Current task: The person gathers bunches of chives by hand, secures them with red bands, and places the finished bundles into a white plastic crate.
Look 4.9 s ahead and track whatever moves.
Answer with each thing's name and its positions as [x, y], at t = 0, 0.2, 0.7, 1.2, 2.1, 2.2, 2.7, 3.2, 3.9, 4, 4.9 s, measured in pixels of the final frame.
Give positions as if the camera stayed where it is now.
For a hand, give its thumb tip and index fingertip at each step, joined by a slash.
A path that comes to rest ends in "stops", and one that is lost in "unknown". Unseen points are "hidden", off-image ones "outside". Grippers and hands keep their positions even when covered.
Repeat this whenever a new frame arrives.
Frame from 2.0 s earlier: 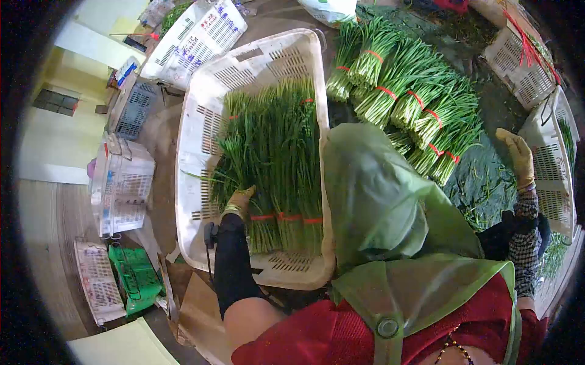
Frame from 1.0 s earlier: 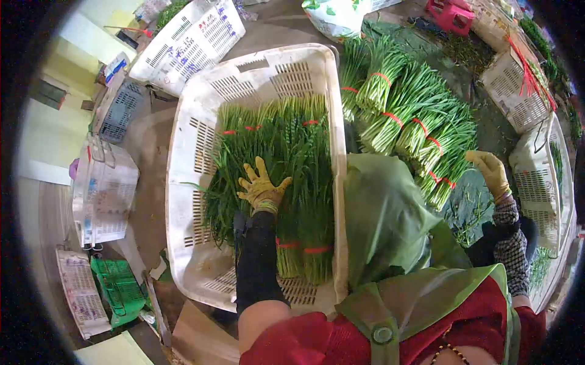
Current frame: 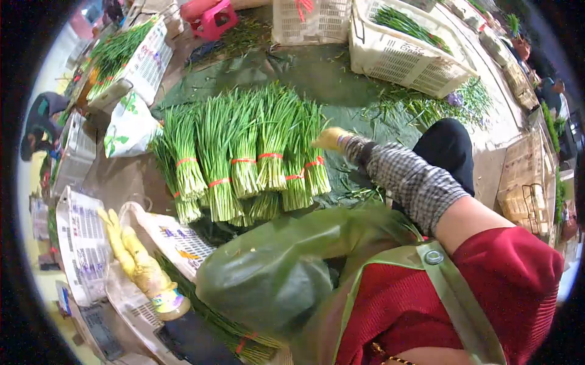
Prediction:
chive bundle with red band: [313, 153] [313, 155] [315, 142] [323, 78] [303, 131] [301, 130] [295, 129] [296, 135] [279, 139] [297, 130] [287, 139]
left hand: [123, 235]/[118, 215] [197, 167]/[188, 137] [262, 146]/[250, 128] [282, 142]/[288, 139] [314, 159]/[311, 149] [306, 159]/[309, 150] [298, 162]/[300, 155] [296, 160]/[300, 156] [275, 161]/[272, 149] [271, 159]/[268, 151] [292, 158]/[290, 149]
right hand: [310, 147]/[319, 143] [307, 175]/[327, 168] [316, 162]/[317, 168] [368, 116]/[347, 110] [326, 134]/[320, 113] [331, 130]/[321, 117] [334, 132]/[329, 94] [335, 122]/[326, 116] [328, 174]/[311, 152] [339, 148]/[319, 143] [324, 143]/[314, 122]

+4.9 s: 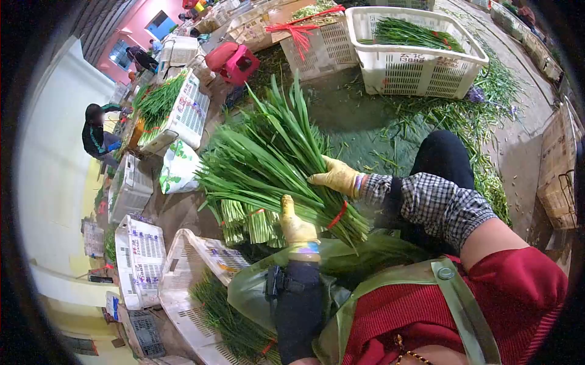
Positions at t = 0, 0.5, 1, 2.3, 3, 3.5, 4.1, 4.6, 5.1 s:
chive bundle with red band: [291, 178] [308, 172] [293, 177] [269, 195] [257, 193] [266, 181] [266, 179] [270, 170] [270, 188]
left hand: [287, 195]/[290, 186] [290, 192]/[290, 187] [291, 190]/[314, 184] [271, 192]/[295, 185] [261, 193]/[270, 188] [279, 190]/[283, 185] [279, 190]/[278, 186] [263, 196]/[278, 181] [255, 197]/[289, 180]
right hand: [307, 181]/[303, 163] [315, 160]/[314, 158] [312, 175]/[304, 155] [324, 239]/[304, 235] [370, 231]/[371, 226] [341, 222]/[339, 214] [349, 229]/[349, 224] [303, 192]/[295, 166] [329, 216]/[342, 215]

